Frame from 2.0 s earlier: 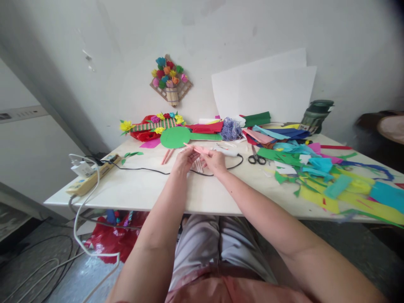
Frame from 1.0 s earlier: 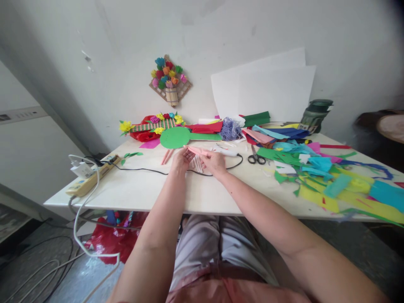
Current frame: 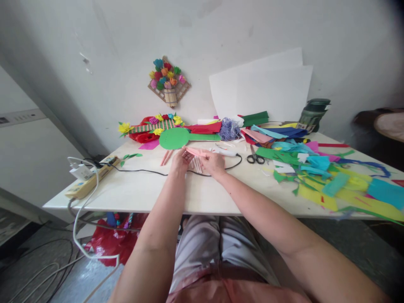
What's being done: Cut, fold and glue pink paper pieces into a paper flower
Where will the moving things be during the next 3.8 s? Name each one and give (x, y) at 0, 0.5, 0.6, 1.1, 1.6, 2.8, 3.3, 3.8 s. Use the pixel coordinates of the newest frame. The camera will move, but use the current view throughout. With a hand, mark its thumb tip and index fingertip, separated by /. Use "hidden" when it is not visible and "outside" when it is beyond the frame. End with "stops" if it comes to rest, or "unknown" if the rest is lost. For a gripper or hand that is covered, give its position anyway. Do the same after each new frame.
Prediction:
left hand: (186, 145)/(186, 149) (186, 144)/(187, 149) (190, 146)/(190, 148) (192, 147)/(193, 148) (191, 147)/(190, 148) (197, 144)/(196, 145) (196, 142)/(195, 144) (193, 144)/(193, 145)
right hand: (200, 156)/(199, 159) (199, 155)/(200, 160) (200, 154)/(200, 159) (199, 153)/(199, 156) (219, 142)/(220, 148) (245, 147)/(246, 143) (233, 144)/(232, 143) (231, 145)/(229, 142)

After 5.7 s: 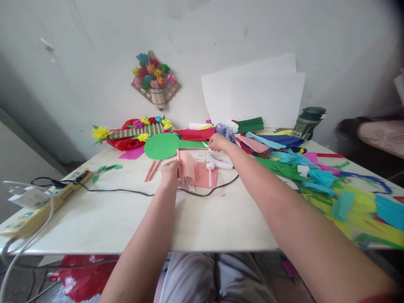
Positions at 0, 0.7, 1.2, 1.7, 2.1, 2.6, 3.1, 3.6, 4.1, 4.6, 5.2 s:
white hot glue gun: (220, 164) (220, 164) (220, 164) (220, 164) (220, 164) (220, 164) (220, 164) (214, 160) (224, 152) (220, 148) (223, 142)
left hand: (182, 161)/(178, 164) (182, 161)/(178, 165) (183, 161)/(179, 164) (186, 160)/(181, 163) (188, 159)/(187, 159) (189, 159)/(187, 160) (187, 162)/(186, 161) (183, 164)/(183, 163) (183, 163)/(183, 163) (179, 166)/(171, 160) (203, 161)/(203, 154)
right hand: (207, 148)/(208, 148) (221, 145)/(220, 144) unknown

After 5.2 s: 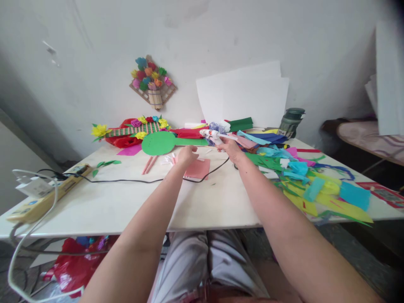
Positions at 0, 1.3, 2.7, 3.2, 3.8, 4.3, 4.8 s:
white hot glue gun: (214, 137) (229, 139) (228, 141) (230, 140) (232, 139) (221, 145) (220, 151)
left hand: (197, 156)/(197, 150) (205, 152)/(208, 150) unknown
right hand: (214, 143)/(213, 141) (224, 146)/(225, 144) (224, 147)/(223, 146) unknown

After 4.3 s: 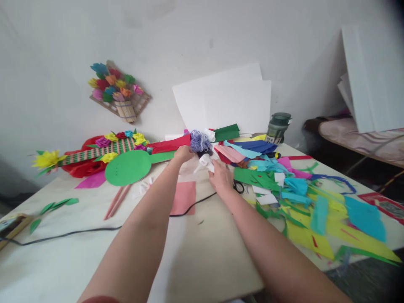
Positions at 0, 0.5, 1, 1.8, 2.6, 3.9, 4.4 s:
white hot glue gun: (206, 163) (206, 173) (206, 177) (190, 192) (210, 190) stops
black-handled scissors: (238, 185) (238, 185) (238, 185) (238, 185) (228, 177) (197, 183) (175, 191)
left hand: (195, 155)/(193, 156) (176, 170)/(177, 174) (156, 176)/(164, 177) (140, 194)/(139, 192) (155, 189)/(146, 191) (158, 192)/(154, 193) (155, 191)/(153, 189)
right hand: (211, 172)/(211, 160) (211, 175)/(207, 164) (217, 177)/(207, 168) (187, 190)/(182, 183) (228, 179)/(231, 174) (192, 180)/(192, 172) (171, 189)/(172, 180)

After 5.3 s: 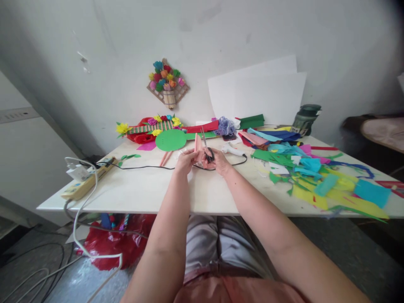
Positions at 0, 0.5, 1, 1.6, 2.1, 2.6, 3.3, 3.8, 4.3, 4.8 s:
pink paper rolled on a stick: (198, 148) (197, 150) (197, 151) (188, 149) stops
black-handled scissors: (207, 149) (207, 148) (214, 145) (210, 158) stops
left hand: (200, 152)/(198, 151) (198, 153)/(196, 153) (196, 153)/(196, 151) (190, 149)/(187, 148) (183, 147)/(185, 146) stops
right hand: (205, 148)/(203, 152) (211, 145)/(203, 150) (221, 137)/(206, 146) (212, 159)/(210, 164) (211, 161)/(213, 166) (206, 164)/(212, 167) (204, 163)/(211, 166) (204, 164)/(209, 167) stops

